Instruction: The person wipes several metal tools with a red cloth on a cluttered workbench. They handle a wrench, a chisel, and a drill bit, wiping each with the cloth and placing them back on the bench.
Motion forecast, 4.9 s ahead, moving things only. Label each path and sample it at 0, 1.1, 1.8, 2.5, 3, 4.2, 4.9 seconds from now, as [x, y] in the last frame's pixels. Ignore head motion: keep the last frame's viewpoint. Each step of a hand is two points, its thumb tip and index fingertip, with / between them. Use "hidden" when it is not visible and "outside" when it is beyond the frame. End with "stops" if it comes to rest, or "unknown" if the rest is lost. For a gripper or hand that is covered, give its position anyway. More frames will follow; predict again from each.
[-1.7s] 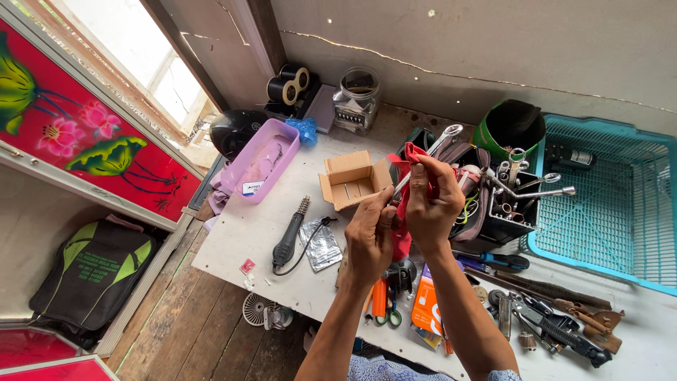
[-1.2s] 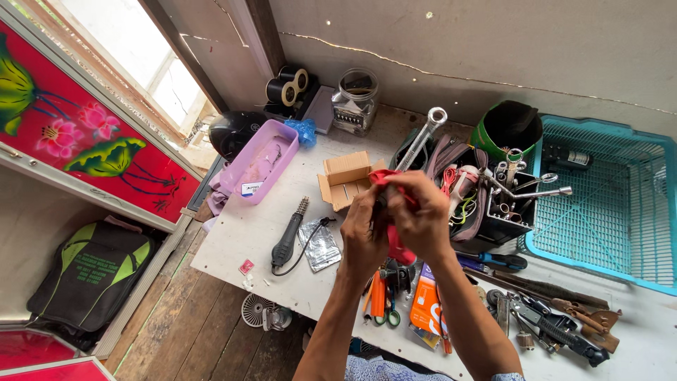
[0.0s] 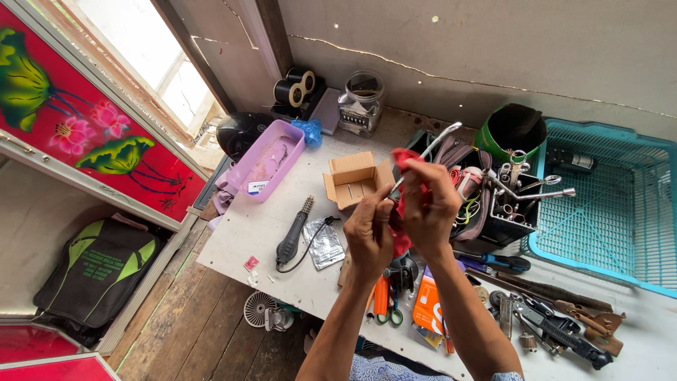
red cloth: [401, 206] [394, 215] [396, 208] [391, 210] [386, 215] [395, 226] [394, 236]
silver combination wrench: [416, 164] [398, 168] [410, 158] [406, 165] [405, 164] [409, 171] [370, 187]
left hand: [388, 202]/[389, 184] [358, 196]/[378, 197] [377, 196]/[381, 184] [375, 197]/[387, 197] [366, 196]/[386, 195] [383, 208]/[391, 221] [355, 172]/[366, 170]
right hand: [408, 174]/[409, 162] [407, 176]/[405, 159] [395, 184]/[393, 171] [393, 190]/[390, 176] [389, 193]/[387, 177] [406, 176]/[393, 175] [383, 208]/[384, 213]

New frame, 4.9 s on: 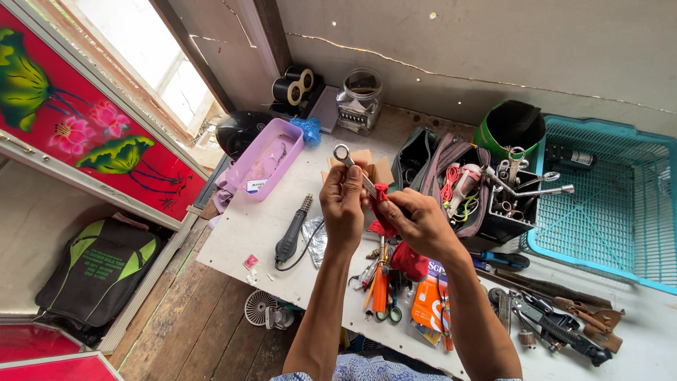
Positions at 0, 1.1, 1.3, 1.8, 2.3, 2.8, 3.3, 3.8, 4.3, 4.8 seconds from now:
red cloth: [394, 235] [406, 207] [416, 192] [402, 213] [402, 194] [407, 197] [411, 212] [410, 207] [419, 208] [410, 203]
silver combination wrench: [369, 186] [406, 191] [400, 182] [399, 188] [410, 191] [414, 189] [408, 193] [406, 194] [411, 192] [405, 193]
left hand: [354, 171]/[366, 169] [387, 211]/[390, 199] [388, 204]/[392, 189] [389, 204]/[390, 196] [403, 212]/[399, 198] [406, 216]/[400, 200] [397, 216]/[395, 202] [400, 214]/[396, 202] [402, 215]/[399, 202] [396, 213]/[403, 211]
right hand: [382, 206]/[384, 211] [434, 163]/[426, 154] [440, 175]/[420, 187] [402, 181]/[392, 176] [421, 168]/[409, 172] [432, 160]/[416, 175] [433, 159]/[414, 170] [424, 168]/[421, 170] [438, 159]/[426, 169] [432, 160]/[418, 164]

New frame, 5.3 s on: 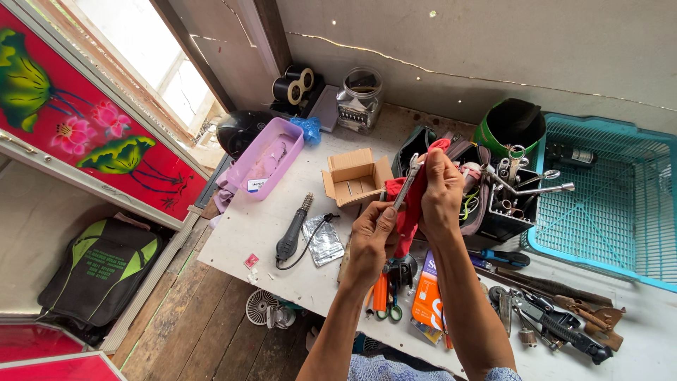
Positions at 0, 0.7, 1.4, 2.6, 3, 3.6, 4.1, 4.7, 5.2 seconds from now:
red cloth: [410, 201] [409, 205] [410, 200] [405, 213] [405, 213] [408, 219] [408, 225] [408, 221] [406, 196]
silver combination wrench: [402, 194] [398, 194] [397, 196] [393, 199] [393, 199] [391, 203] [393, 208] [404, 207] [404, 204]
left hand: [390, 211]/[403, 214] [385, 212]/[399, 214] [385, 214]/[395, 214] [378, 214]/[387, 220] [377, 216]/[387, 221] [376, 219]/[382, 229] [379, 225]/[393, 231] [392, 228]/[401, 231] [395, 222]/[398, 215]
right hand: [437, 154]/[419, 167] [440, 163]/[420, 171] [462, 175]/[439, 188] [428, 172]/[416, 169] [427, 173]/[417, 173] [423, 175]/[408, 169] [418, 175]/[408, 176] [434, 170]/[409, 177] [407, 184]/[407, 178]

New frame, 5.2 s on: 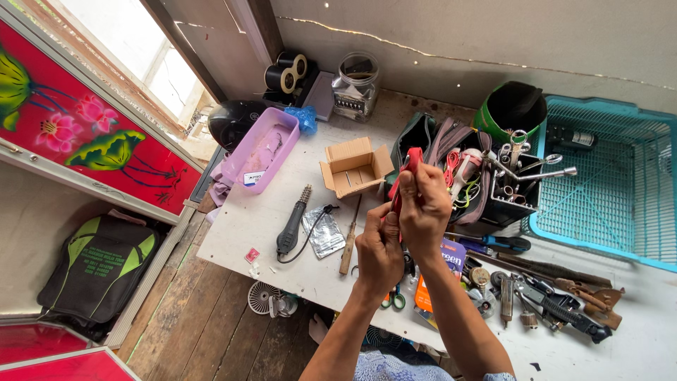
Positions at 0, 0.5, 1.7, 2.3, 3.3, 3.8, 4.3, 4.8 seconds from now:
red cloth: [402, 188] [393, 194] [401, 186] [418, 184] [475, 238] [526, 217] [518, 216] [515, 215]
silver combination wrench: [400, 197] [401, 194] [407, 192] [414, 187] [479, 195] [567, 162] [543, 153] [526, 154]
left hand: [391, 216]/[394, 207] [403, 224]/[391, 206] [402, 222]/[398, 207] [404, 217]/[400, 203] [492, 195]/[491, 184] [563, 165]/[570, 157] [542, 161]/[541, 151] [528, 161]/[527, 154]
right hand: [402, 177]/[402, 170] [417, 165]/[415, 175] [427, 162]/[413, 165] [416, 177]/[418, 172] [491, 199]/[501, 182] [554, 173]/[554, 165] [532, 171]/[531, 167] [524, 170]/[524, 162]

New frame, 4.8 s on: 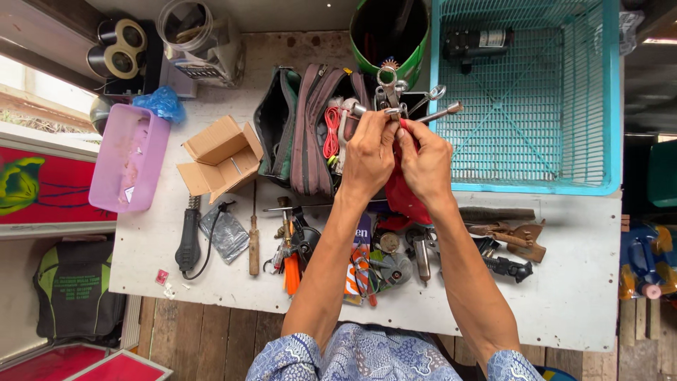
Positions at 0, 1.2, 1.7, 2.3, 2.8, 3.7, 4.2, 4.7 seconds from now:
red cloth: [400, 188] [391, 184] [368, 205] [309, 258] [289, 286] [273, 286] [221, 259] [181, 246]
silver combination wrench: [390, 113] [379, 129] hidden hidden hidden hidden hidden hidden
thin wooden-handled chisel: [254, 228] [254, 228] [254, 228] [254, 228] [249, 233] [256, 223] [231, 223] [222, 215]
left hand: [393, 123]/[392, 113] [380, 136]/[377, 122] [360, 168]/[364, 157] [281, 230]/[285, 224] [228, 256]/[224, 246] [239, 259]/[226, 253] [193, 286]/[187, 262] [177, 298]/[173, 267]
right hand: [401, 129]/[400, 116] [394, 132]/[395, 123] [370, 161]/[368, 154] [297, 222]/[300, 221] [246, 252]/[247, 247] [237, 246]/[239, 237] [225, 239]/[227, 224] [187, 250]/[184, 229]

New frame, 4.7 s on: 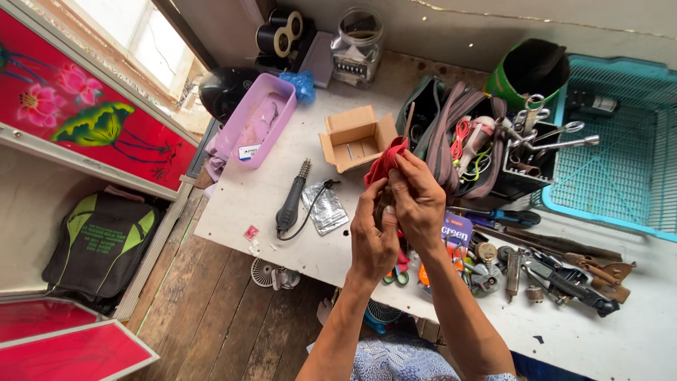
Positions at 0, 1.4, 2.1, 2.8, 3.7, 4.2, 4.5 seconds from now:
red cloth: [387, 169] [409, 179] [407, 179] [408, 186] [403, 204] [410, 183] [415, 175]
left hand: [389, 205]/[383, 182] [405, 199]/[403, 182] [398, 201]/[407, 188] [393, 199]/[408, 188] [391, 202]/[388, 181] [400, 211]/[389, 185] [394, 205]/[393, 183]
right hand: [394, 173]/[395, 156] [423, 146]/[420, 131] [422, 145]/[419, 133] [421, 147]/[420, 131] [405, 152]/[413, 144] [425, 135]/[430, 121] [441, 136]/[427, 136]

